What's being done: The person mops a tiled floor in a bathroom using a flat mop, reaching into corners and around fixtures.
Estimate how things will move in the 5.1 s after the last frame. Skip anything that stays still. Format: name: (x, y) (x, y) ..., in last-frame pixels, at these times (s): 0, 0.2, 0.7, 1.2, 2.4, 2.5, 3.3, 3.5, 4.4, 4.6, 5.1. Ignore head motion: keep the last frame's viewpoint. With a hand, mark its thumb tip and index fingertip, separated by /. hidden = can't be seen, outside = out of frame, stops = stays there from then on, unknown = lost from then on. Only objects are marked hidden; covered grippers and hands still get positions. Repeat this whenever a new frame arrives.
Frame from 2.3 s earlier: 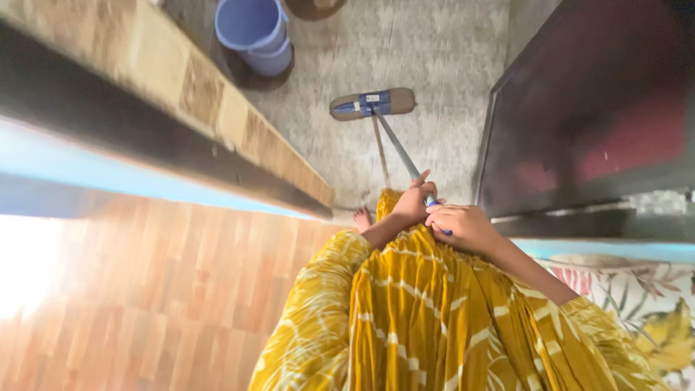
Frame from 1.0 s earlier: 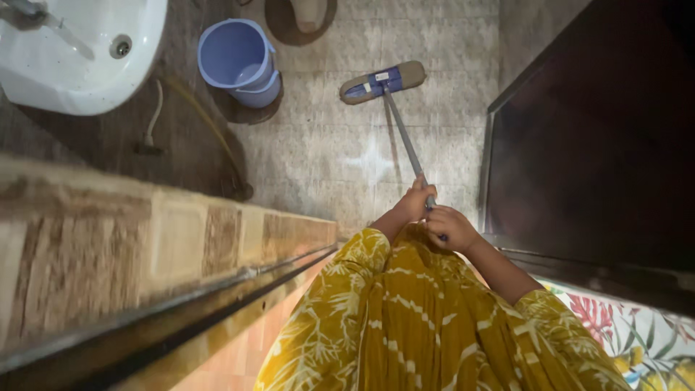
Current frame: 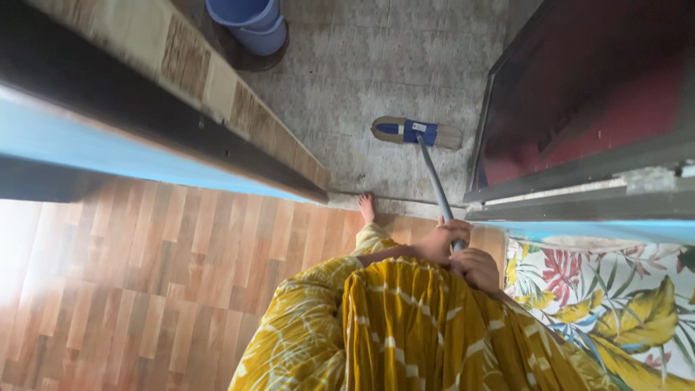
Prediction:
flat mop with grey handle and blue head: (419, 137) (429, 93) outside (504, 110) outside outside (454, 164) (451, 150) outside (445, 12) (443, 142)
left hand: (462, 257)/(463, 247) (464, 229)/(465, 217) (441, 138)/(454, 126) (512, 225)/(521, 209) (460, 140)/(467, 131) (456, 134)/(458, 127) (489, 249)/(485, 245) (485, 261)/(478, 254) (436, 125)/(442, 117) (444, 149)/(451, 134) (487, 205)/(482, 199)
right hand: (452, 269)/(462, 269) (451, 243)/(467, 241) (441, 149)/(449, 143) (531, 245)/(540, 247) (460, 141)/(470, 138) (453, 142)/(462, 127) (502, 297)/(503, 290) (482, 299)/(485, 293) (435, 152)/(434, 141) (455, 171)/(455, 159) (518, 243)/(513, 242)

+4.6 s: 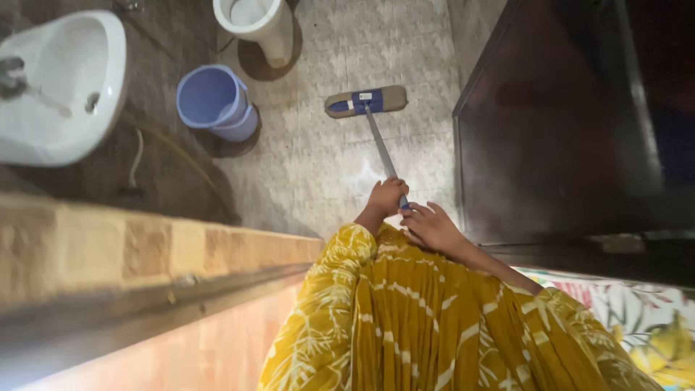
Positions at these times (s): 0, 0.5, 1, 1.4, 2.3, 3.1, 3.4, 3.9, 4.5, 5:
flat mop with grey handle and blue head: (367, 108) (389, 213) (356, 170) (316, 88) (353, 242) (290, 105) (287, 112) (378, 210) (380, 166) (347, 78)
left hand: (402, 207)/(404, 193) (448, 252)/(443, 248) (434, 234)/(424, 234) (378, 191)/(377, 186) (438, 286)/(432, 278) (370, 177)/(362, 166) (367, 193)/(357, 167) (444, 265)/(439, 246) (451, 262)/(444, 253) (385, 183)/(383, 162)
right hand: (407, 233)/(404, 223) (465, 292)/(462, 291) (434, 272)/(438, 263) (379, 214)/(379, 210) (446, 322)/(447, 316) (369, 192)/(363, 189) (364, 205)/(362, 202) (447, 304)/(448, 299) (445, 286)/(441, 278) (370, 200)/(373, 194)

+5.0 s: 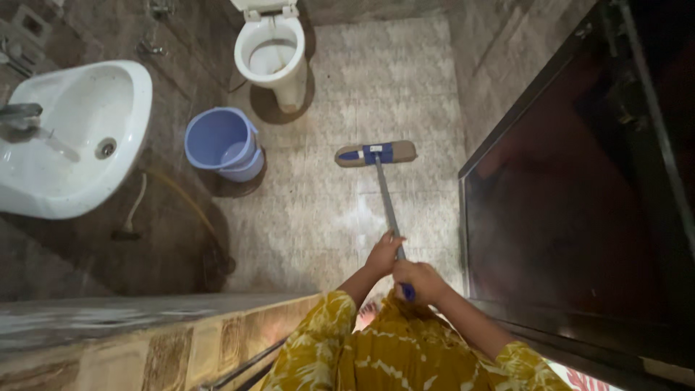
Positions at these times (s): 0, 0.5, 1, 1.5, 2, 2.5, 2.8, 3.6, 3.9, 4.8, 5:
flat mop with grey handle and blue head: (378, 159) (412, 234) (503, 364) (452, 225) (443, 162) (474, 275) (456, 300) (404, 146) (421, 191) (414, 290) (391, 248)
left hand: (407, 261)/(406, 238) (451, 346)/(465, 338) outside (498, 358)/(504, 357) (459, 293)/(462, 291) (524, 352)/(516, 341) (523, 386)/(518, 376) (430, 269)/(432, 262) (452, 298)/(456, 294) (492, 386)/(493, 374) (459, 351)/(460, 343)
right hand: (398, 289)/(402, 284) (463, 387)/(464, 381) outside (473, 362)/(479, 360) (445, 308)/(445, 305) outside outside (437, 291)/(436, 282) (470, 337)/(461, 325) outside outside/(468, 384)

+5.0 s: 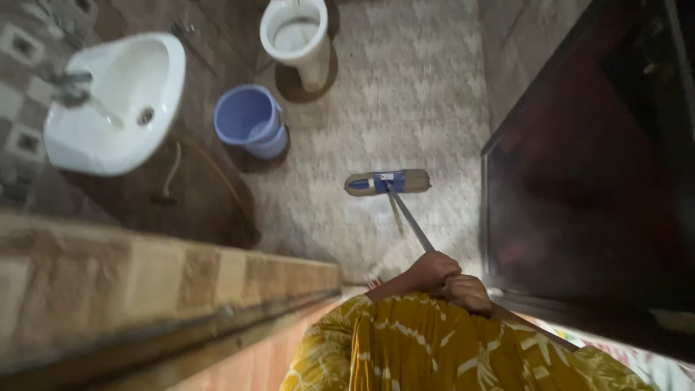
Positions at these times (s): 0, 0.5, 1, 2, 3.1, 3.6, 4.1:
flat mop with grey handle and blue head: (390, 187) (374, 137) (406, 242) (362, 132) (420, 242) (394, 160) (375, 141)
left hand: (450, 284)/(452, 276) (414, 235)/(414, 226) (460, 305)/(457, 294) (407, 230)/(410, 215) (466, 310)/(457, 300) (432, 254)/(409, 233) (420, 239)/(396, 219)
right hand: (448, 307)/(453, 301) (413, 251)/(409, 242) (472, 335)/(472, 330) (410, 243)/(412, 235) (471, 377)/(477, 375) (423, 289)/(428, 287) (411, 279)/(412, 271)

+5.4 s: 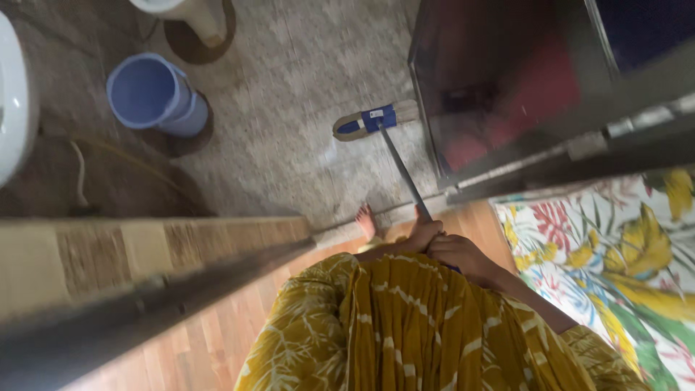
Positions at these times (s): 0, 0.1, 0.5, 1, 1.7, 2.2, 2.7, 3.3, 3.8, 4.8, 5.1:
flat mop with grey handle and blue head: (380, 125) (371, 104) (346, 39) (371, 118) (366, 157) (300, 47) (322, 87) (348, 164) (296, 91) (348, 175) (340, 172)
left hand: (441, 225)/(427, 211) (432, 203)/(419, 188) (397, 132)/(377, 120) (428, 178)/(404, 169) (437, 227)/(410, 214) (360, 141)/(342, 128) (386, 164)/(364, 154) (418, 219)/(394, 216) (373, 168)/(356, 158) (404, 204)/(405, 205) (418, 212)/(410, 211)
right hand: (437, 277)/(430, 264) (424, 247)/(417, 236) (388, 183)/(387, 161) (446, 239)/(437, 222) (441, 265)/(434, 260) (368, 196)/(351, 185) (397, 221)/(381, 207) (430, 269)/(420, 268) (372, 218)/(371, 214) (428, 265)/(426, 264) (438, 271)/(436, 267)

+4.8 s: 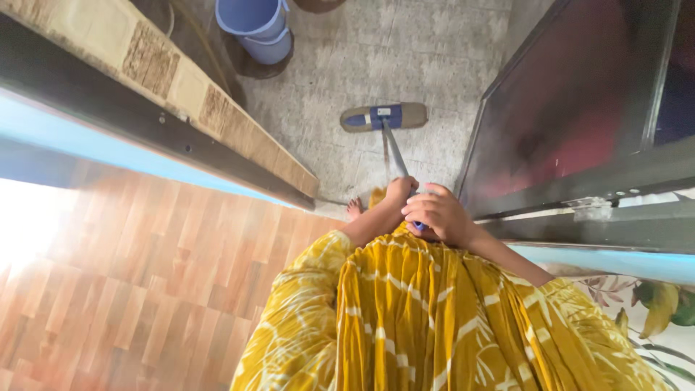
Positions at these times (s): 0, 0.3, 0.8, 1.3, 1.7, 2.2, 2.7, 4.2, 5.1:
flat mop with grey handle and blue head: (386, 122) (379, 117) (357, 11) outside (364, 106) (359, 101) outside (394, 117) (414, 35)
left hand: (414, 182)/(415, 185) (422, 196)/(416, 193) (397, 89)/(396, 88) (385, 101)/(372, 92) (400, 162)/(395, 153) (407, 211)/(408, 196) (382, 105)/(378, 101) (424, 221)/(427, 210) (412, 163)/(421, 151)
right hand: (412, 223)/(411, 218) (416, 236)/(416, 232) (382, 119)/(382, 108) (373, 136)/(367, 122) (406, 198)/(405, 187) (404, 222)/(402, 218) (366, 99)/(359, 89) (414, 240)/(418, 235) (403, 169)/(411, 173)

